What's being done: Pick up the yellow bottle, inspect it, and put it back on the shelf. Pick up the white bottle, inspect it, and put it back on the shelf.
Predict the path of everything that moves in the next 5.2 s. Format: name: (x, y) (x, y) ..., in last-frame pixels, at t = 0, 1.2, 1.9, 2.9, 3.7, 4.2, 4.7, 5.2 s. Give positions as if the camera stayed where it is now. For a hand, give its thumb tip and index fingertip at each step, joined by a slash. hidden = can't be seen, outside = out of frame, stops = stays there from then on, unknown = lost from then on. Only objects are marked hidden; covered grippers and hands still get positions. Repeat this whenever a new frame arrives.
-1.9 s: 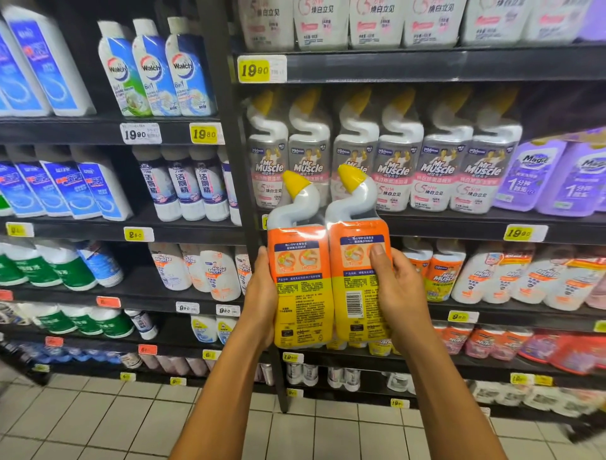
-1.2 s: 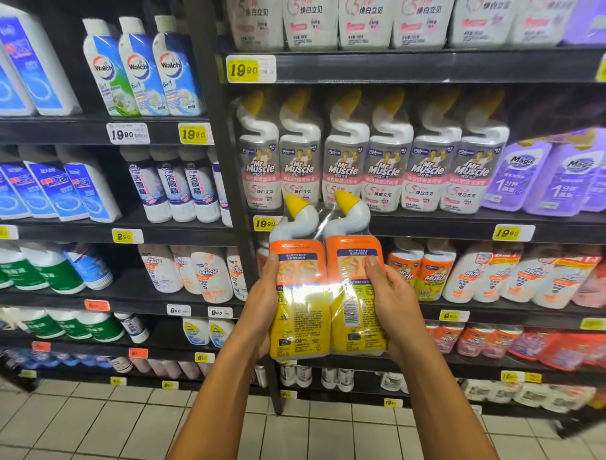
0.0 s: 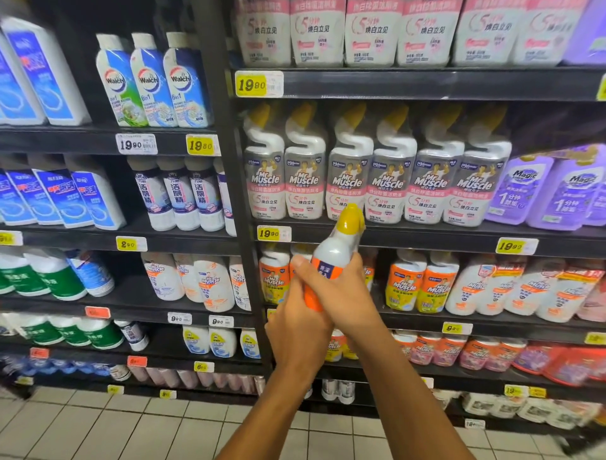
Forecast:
yellow and orange toilet cleaner twin pack: (329, 266) (330, 333) (351, 301) (354, 282) stops
left hand: (329, 289)/(308, 263) (319, 321)/(312, 303) (342, 285)/(333, 269) (347, 275)/(338, 264) (327, 267)/(323, 265) (227, 307)/(229, 299) (121, 353)/(129, 349) (117, 299)/(127, 296)
right hand: (294, 261)/(334, 250) (357, 317)/(360, 302) (374, 278)/(374, 271) (374, 273)/(381, 263) (377, 270)/(384, 261) (310, 295)/(317, 281) (206, 321)/(207, 314) (194, 272)/(206, 260)

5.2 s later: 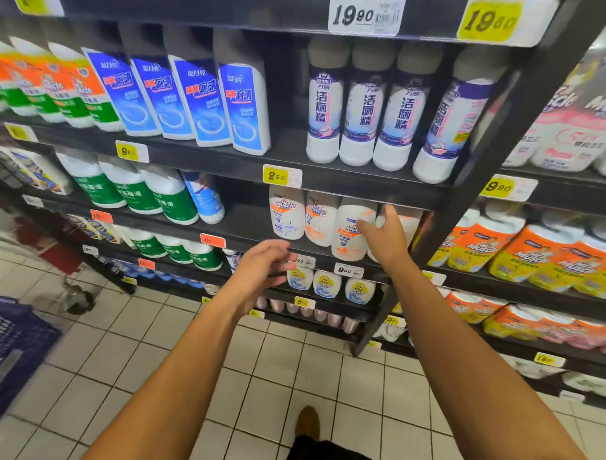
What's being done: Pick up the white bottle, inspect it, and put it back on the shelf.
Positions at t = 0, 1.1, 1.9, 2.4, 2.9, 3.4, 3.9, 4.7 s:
white bottle with orange cap: (352, 229) (355, 237) (306, 252) (291, 230) (297, 209) (328, 199) (333, 217) (352, 225)
left hand: (282, 249)/(291, 245) (281, 248)/(289, 248) (278, 259)/(290, 259) (246, 230)/(264, 233) (234, 200)/(265, 213) (284, 185)/(323, 202) (316, 253)/(312, 274) (315, 207)/(351, 227)
right hand: (358, 222)/(372, 207) (349, 224)/(369, 210) (312, 211)/(325, 202) (313, 173)/(304, 178) (328, 150)/(303, 158) (341, 132)/(340, 136) (343, 134)/(346, 136) (390, 116)/(364, 136)

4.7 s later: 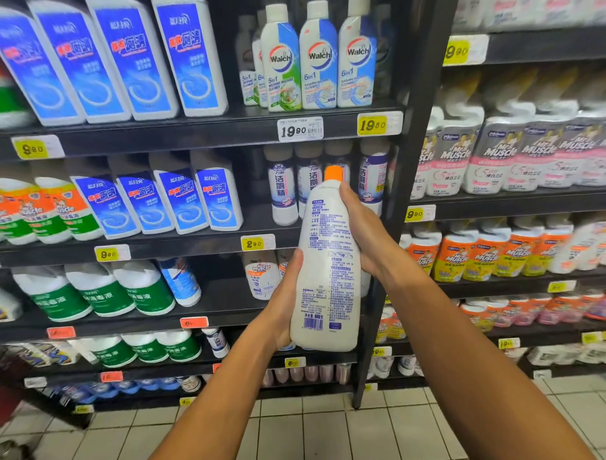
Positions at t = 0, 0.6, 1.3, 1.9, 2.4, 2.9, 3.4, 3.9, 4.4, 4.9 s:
white bottle with orange cap: (328, 263) (304, 250) (279, 241) (290, 252) (292, 256) (298, 241) (301, 249) (291, 241) (283, 253) (288, 302)
left hand: (303, 252)/(329, 264) (281, 252)/(304, 256) (290, 287)/(294, 248) (284, 255)/(295, 255) (302, 268)/(294, 257) (287, 275)/(303, 274) (297, 261)/(304, 264) (288, 292)/(287, 262) (279, 292)/(285, 253) (283, 343)/(289, 305)
right hand: (336, 185)/(321, 200) (289, 211)/(296, 190) (261, 255)/(261, 198) (286, 185)/(284, 196) (273, 206)/(301, 211) (303, 192)/(281, 194) (306, 198)/(298, 213) (292, 229)/(298, 198) (282, 273)/(282, 220) (284, 313)/(281, 269)

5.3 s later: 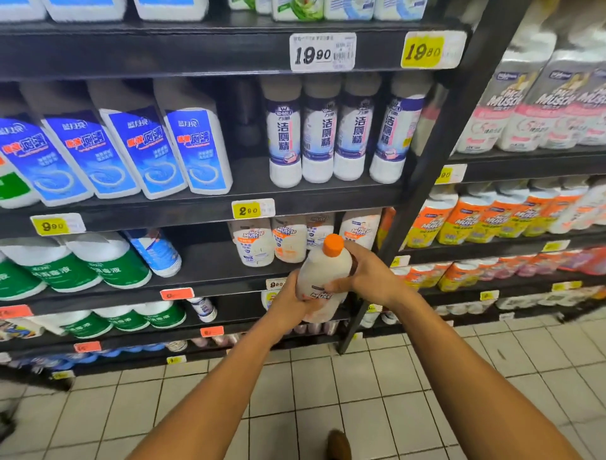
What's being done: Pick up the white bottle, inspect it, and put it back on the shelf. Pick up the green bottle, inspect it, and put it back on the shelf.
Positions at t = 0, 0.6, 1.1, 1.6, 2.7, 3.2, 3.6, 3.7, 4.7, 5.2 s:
white bottle with orange cap: (324, 279) (317, 256) (314, 263) (318, 266) (320, 245) (322, 244) (323, 241) (329, 239) stops
left hand: (324, 301)/(311, 270) (329, 259)/(314, 241) (325, 257)/(310, 245) (326, 245)/(316, 245) (325, 231)/(310, 233) (322, 225)/(318, 231) (294, 238)/(298, 237) (283, 245)/(287, 244) (83, 369)/(94, 362) (64, 333)/(73, 326)
right hand: (325, 289)/(325, 249) (326, 260)/(327, 229) (322, 259)/(319, 229) (325, 244)/(326, 228) (330, 228)/(332, 223) (330, 225)/(337, 231) (335, 229)/(341, 215) (335, 234)/(342, 217) (175, 332)/(167, 330) (102, 267)/(107, 256)

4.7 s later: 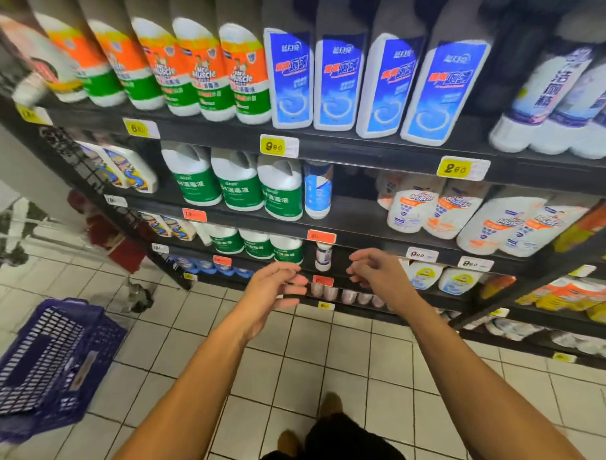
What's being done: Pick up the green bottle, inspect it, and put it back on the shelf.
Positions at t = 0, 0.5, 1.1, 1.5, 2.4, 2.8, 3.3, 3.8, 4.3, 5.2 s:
green and white disinfectant jug: (281, 187) (281, 187) (278, 191) (279, 194) (281, 217) (299, 213) (297, 191) (294, 193) (270, 179) (275, 174)
left hand: (290, 272)/(301, 270) (264, 240)/(272, 236) (224, 226)/(231, 223) (209, 226)/(216, 225) (253, 212)/(267, 213) (272, 196)/(290, 215) (275, 197)/(283, 190) (261, 185)/(278, 188) (243, 180)/(248, 170) (224, 194)/(264, 192)
right hand: (358, 266)/(351, 262) (295, 192)/(297, 184) (274, 166)/(287, 165) (272, 168)/(287, 176) (288, 173)/(278, 182) (314, 150)/(313, 175) (314, 129)/(308, 136) (301, 121)/(298, 137) (268, 109)/(295, 107) (247, 76)/(248, 95)

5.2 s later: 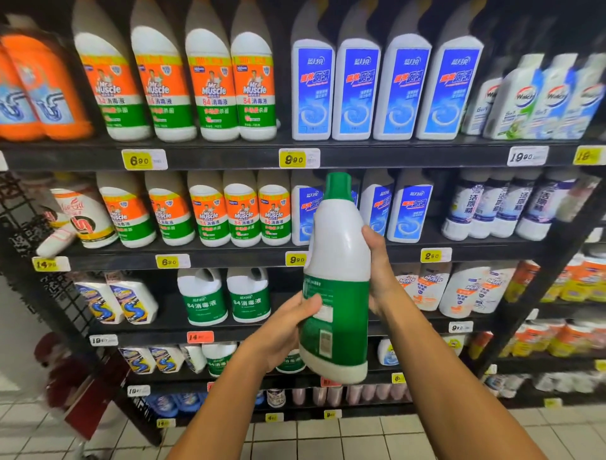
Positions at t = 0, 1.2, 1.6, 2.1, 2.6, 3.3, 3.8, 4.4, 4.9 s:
green and white disinfectant jug: (336, 281) (325, 295) (323, 277) (309, 291) (297, 291) (292, 328) (296, 327) (289, 302) (288, 292)
left hand: (330, 301)/(334, 296) (311, 316)/(312, 297) (352, 344)/(311, 288) (302, 366)/(315, 318) (295, 340)/(295, 311) (286, 365)/(282, 328) (290, 356)/(286, 330) (285, 318)/(278, 298) (284, 307)/(273, 288)
right hand: (351, 227)/(324, 232) (340, 263)/(332, 267) (315, 252)/(338, 248) (325, 240)/(311, 247) (291, 267)/(307, 258) (304, 298)/(303, 303) (305, 304)/(303, 308) (301, 276)/(299, 275) (298, 272)/(299, 266)

